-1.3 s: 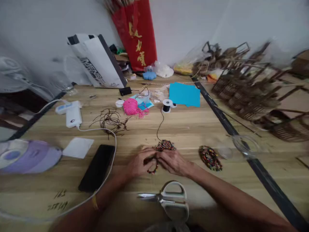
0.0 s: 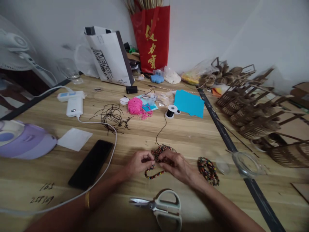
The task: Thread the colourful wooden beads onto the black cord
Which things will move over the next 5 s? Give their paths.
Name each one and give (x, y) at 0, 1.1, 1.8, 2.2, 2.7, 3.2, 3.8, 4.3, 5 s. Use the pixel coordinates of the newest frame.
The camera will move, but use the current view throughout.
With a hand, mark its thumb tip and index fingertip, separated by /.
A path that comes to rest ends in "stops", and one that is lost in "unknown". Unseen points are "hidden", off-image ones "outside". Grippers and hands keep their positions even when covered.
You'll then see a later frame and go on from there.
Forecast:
left hand: (155, 164)/(153, 164) (161, 157)/(158, 160) (155, 148)/(153, 150) (155, 149)/(153, 152) (155, 150)/(154, 153) (156, 154)/(156, 156) (157, 155)/(156, 157) (157, 155)/(157, 157) (159, 157)/(158, 159)
right hand: (160, 164)/(159, 162) (157, 160)/(158, 161) (168, 149)/(165, 150) (161, 154)/(158, 153) (162, 154)/(160, 154) (161, 155)/(161, 155) (161, 155)/(161, 155) (161, 156)/(160, 156) (160, 157)/(161, 157)

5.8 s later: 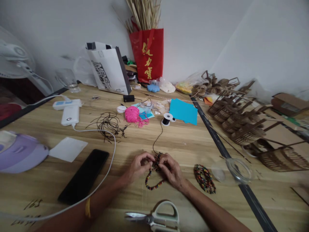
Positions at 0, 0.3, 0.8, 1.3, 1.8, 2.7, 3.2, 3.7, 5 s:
left hand: (153, 164)/(154, 162) (156, 165)/(157, 165) (156, 168)/(156, 168) (154, 162)/(153, 163) (154, 162)/(154, 163) (155, 164)/(155, 165) stops
right hand: (161, 165)/(160, 168) (159, 168)/(157, 170) (160, 168)/(158, 169) (165, 156)/(164, 159) (161, 162)/(159, 162) (158, 163)/(157, 163) (158, 164)/(157, 164) (157, 164)/(156, 166) (157, 166)/(157, 166)

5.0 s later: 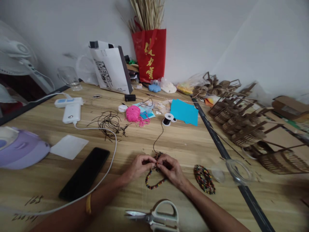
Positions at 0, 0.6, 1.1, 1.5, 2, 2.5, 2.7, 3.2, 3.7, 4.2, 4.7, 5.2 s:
right hand: (157, 165)/(158, 166) (158, 165)/(158, 167) (161, 163)/(160, 165) (161, 164)/(160, 167) (165, 157)/(163, 158) (158, 171)/(156, 173) (159, 170)/(158, 172) (162, 168)/(160, 169) (156, 175)/(153, 176) (159, 167)/(155, 169) (159, 163)/(158, 163) (159, 163)/(158, 164)

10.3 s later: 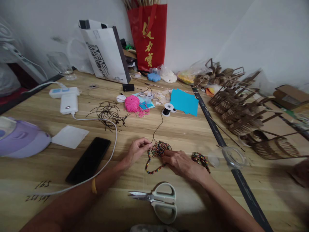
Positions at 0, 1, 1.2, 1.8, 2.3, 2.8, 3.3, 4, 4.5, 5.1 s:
string of colourful wooden beads: (150, 172) (153, 162) (154, 159) (156, 158) (156, 157) (157, 158) (156, 168) (151, 168) stops
left hand: (153, 145)/(151, 147) (150, 142)/(148, 143) (149, 140)/(147, 142) (149, 140)/(147, 142) (148, 140)/(146, 141) (153, 144)/(151, 147) (163, 159)/(159, 161) (161, 158)/(157, 159) (160, 157)/(157, 158) (160, 156)/(159, 157)
right hand: (168, 162)/(167, 166) (174, 154)/(172, 156) (176, 154)/(173, 157) (178, 152)/(176, 157) (177, 154)/(175, 159) (172, 160)/(169, 163) (163, 162)/(162, 163) (166, 156)/(162, 153) (161, 157)/(160, 159) (161, 156)/(158, 152)

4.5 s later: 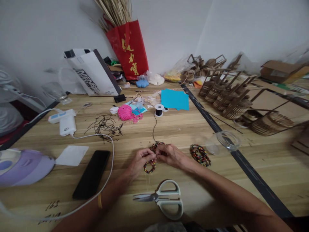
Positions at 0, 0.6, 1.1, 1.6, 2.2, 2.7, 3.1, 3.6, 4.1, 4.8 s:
string of colourful wooden beads: (150, 168) (150, 167) (150, 167) (151, 166) (153, 165) (151, 164) (152, 164) (152, 163) (152, 163) (159, 158)
right hand: (158, 156)/(157, 158) (157, 155)/(155, 152) (158, 155)/(158, 158) (159, 154)/(158, 157) (160, 153)/(160, 155) (158, 157)/(156, 155) (159, 155)/(159, 158) (160, 154)/(160, 158) (159, 156)/(159, 159) (162, 155)/(162, 157)

